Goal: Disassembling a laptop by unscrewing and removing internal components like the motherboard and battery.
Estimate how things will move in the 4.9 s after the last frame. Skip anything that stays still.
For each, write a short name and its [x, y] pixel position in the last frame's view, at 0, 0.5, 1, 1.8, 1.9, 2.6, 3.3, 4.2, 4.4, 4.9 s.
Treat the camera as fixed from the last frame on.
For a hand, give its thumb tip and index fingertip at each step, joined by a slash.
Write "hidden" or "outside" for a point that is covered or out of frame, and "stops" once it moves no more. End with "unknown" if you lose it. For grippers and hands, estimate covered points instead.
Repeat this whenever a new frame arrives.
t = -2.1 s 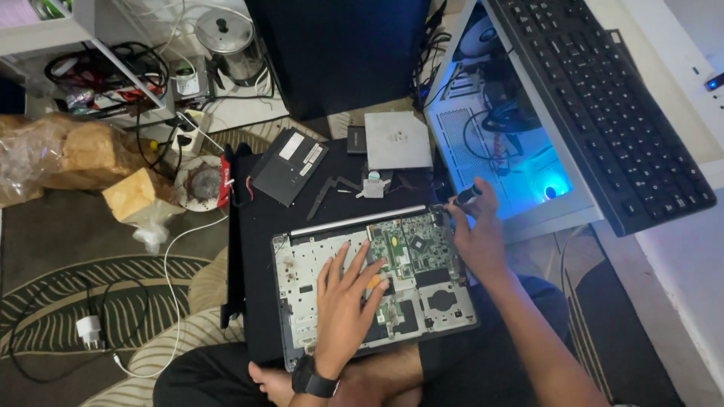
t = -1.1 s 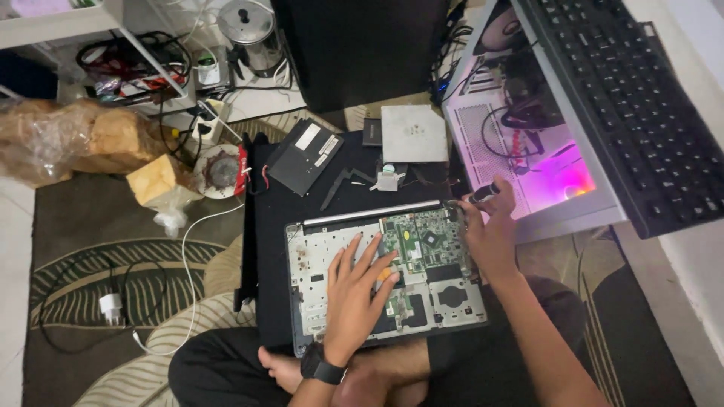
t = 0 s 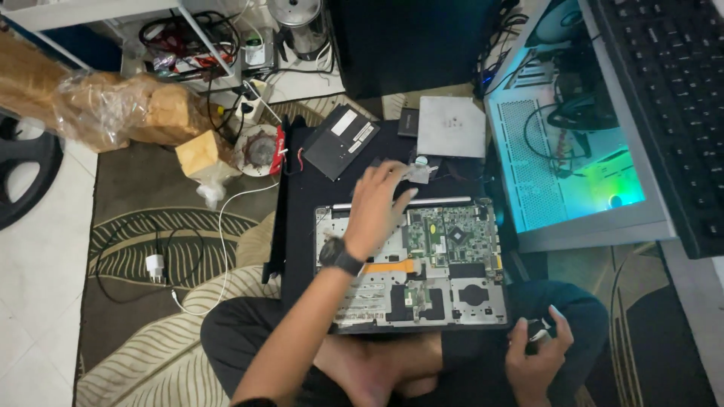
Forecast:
black and white screwdriver: [536, 331] [548, 328] [394, 298] [384, 281] stops
small gray metal heatsink: [417, 174] [412, 178] [358, 263] [357, 260] [356, 260] [363, 260] [396, 289] [415, 304] [413, 305] [395, 300]
orange-handled brush: [389, 267] [389, 267] [389, 267] [381, 261] [380, 261] [389, 258] [429, 335] [465, 335] [471, 336] [516, 313]
left hand: [415, 192]/[418, 171] [416, 189]/[408, 170] [368, 271]/[348, 257] [366, 271]/[346, 255] [366, 270]/[346, 255] [370, 269]/[352, 260] [392, 309]/[379, 293] [419, 319]/[406, 304] [416, 323]/[408, 299] [398, 313]/[393, 284]
right hand: [522, 324]/[551, 311] [529, 323]/[567, 309] [396, 304]/[388, 283] [391, 264]/[395, 257] [388, 269]/[392, 262] [406, 262]/[398, 257] [410, 312]/[412, 318] [439, 306]/[442, 315] [439, 316]/[427, 315] [471, 294]/[469, 305]

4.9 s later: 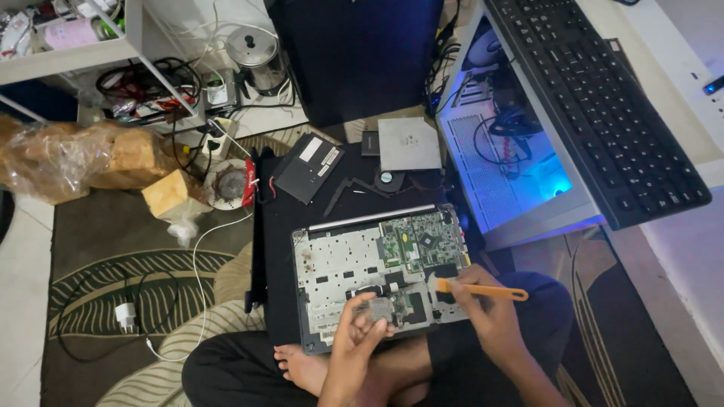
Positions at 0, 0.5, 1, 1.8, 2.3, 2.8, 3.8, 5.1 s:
small gray metal heatsink: [381, 310] [391, 323] [390, 321] [392, 321] [393, 320] [403, 318] [391, 324] [385, 335]
orange-handled brush: [484, 291] [427, 334] [418, 356] [431, 331] [446, 308] [441, 315] [443, 331] [417, 345]
left hand: [386, 320]/[377, 294] [369, 317]/[409, 306] [376, 321]/[398, 300] [381, 316]/[396, 294] [379, 315]/[402, 295] [410, 332]/[409, 300] [382, 314]/[402, 313] [372, 317]/[402, 309]
right hand: [449, 290]/[449, 301] [402, 326]/[400, 332] [403, 340]/[400, 335] [410, 321]/[413, 329] [428, 306]/[431, 315] [418, 326]/[416, 322] [416, 324]/[414, 334] [390, 345]/[392, 344]

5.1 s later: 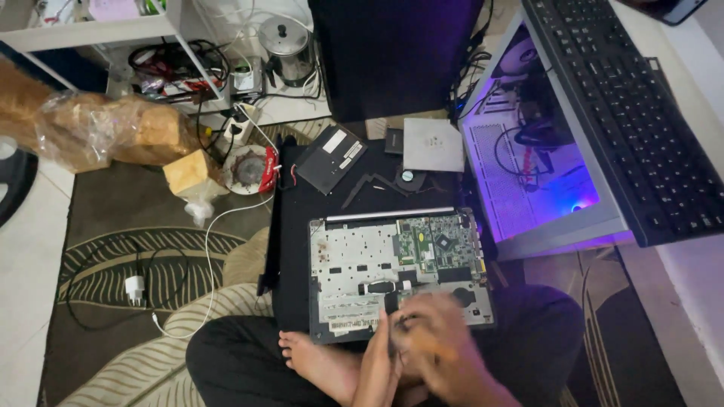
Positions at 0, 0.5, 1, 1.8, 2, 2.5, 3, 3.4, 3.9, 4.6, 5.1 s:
small gray metal heatsink: [395, 331] [396, 341] [399, 332] [385, 339] [386, 338] [399, 349] [388, 348] [307, 360] [399, 324] [450, 238] [467, 234]
orange-handled brush: [430, 343] [460, 309] [433, 363] [423, 377] [432, 368] [442, 353] [426, 359] [358, 290] [374, 286] stops
left hand: [383, 311]/[413, 307] [392, 323]/[394, 331] [379, 315]/[419, 314] [363, 312]/[395, 330] [369, 313]/[402, 319] [388, 327]/[421, 332] [374, 321]/[403, 323] [295, 338]/[325, 329] [379, 309]/[410, 301] [369, 278]/[377, 278] [368, 277]/[376, 276]
right hand: [402, 340]/[404, 340] [437, 301]/[438, 311] [419, 345]/[416, 340] [400, 369]/[402, 353] [399, 354]/[400, 356] [416, 336]/[420, 347] [409, 349]/[409, 349] [372, 312]/[370, 304] [402, 336]/[394, 323] [453, 244]/[448, 231] [467, 238]/[459, 220]

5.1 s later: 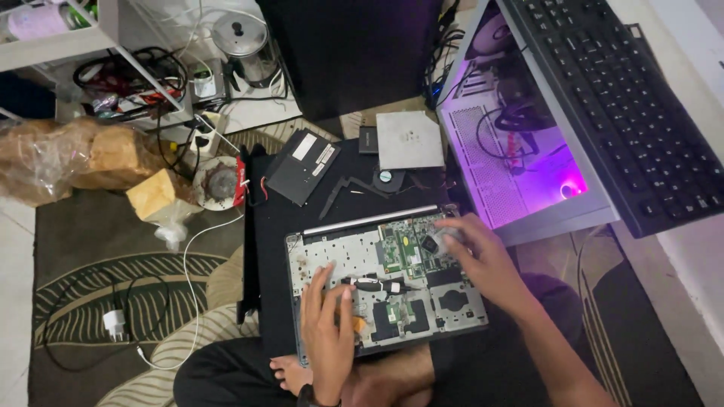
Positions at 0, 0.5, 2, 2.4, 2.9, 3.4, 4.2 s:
black and white screwdriver: [372, 285] [372, 285] [372, 285] [372, 285] [369, 284] [367, 287] [460, 251]
small gray metal heatsink: [445, 237] [436, 243] [431, 245] stops
left hand: [344, 294]/[355, 291] [343, 293]/[354, 286] [343, 294]/[352, 291] [335, 298]/[347, 290] [294, 206]/[299, 203] [305, 169]/[298, 170] [374, 263]/[387, 267]
right hand: [446, 241]/[436, 222] [437, 245]/[437, 239] [428, 257]/[431, 232] [423, 264]/[423, 250] [371, 292]/[369, 269] [367, 299]/[367, 278] [449, 264]/[505, 220]

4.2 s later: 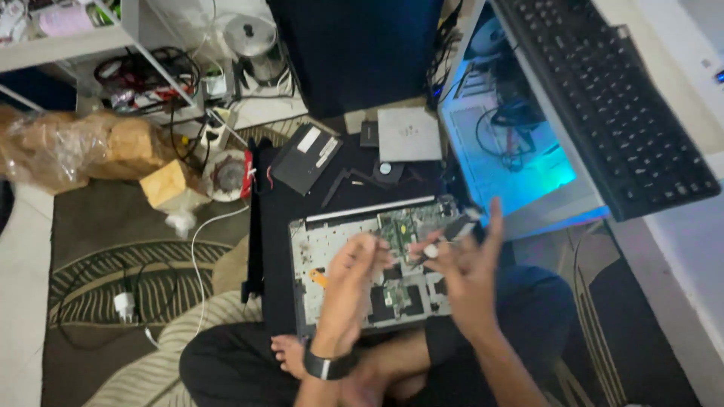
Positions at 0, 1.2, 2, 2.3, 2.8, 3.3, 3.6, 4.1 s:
black and white screwdriver: [452, 232] [505, 314] [490, 311] [513, 299] [480, 227] [464, 232] [464, 234] [454, 238]
left hand: [371, 241]/[383, 246] [427, 297]/[438, 303] [423, 290]/[434, 295] [408, 286]/[428, 278] [429, 261]/[428, 226] [432, 263]/[433, 233] stops
right hand: [442, 243]/[495, 203] [472, 306]/[558, 319] [451, 302]/[526, 318] [474, 289]/[559, 300] [463, 238]/[507, 210] [458, 244]/[486, 216] [458, 244]/[485, 216] [441, 244]/[462, 233]

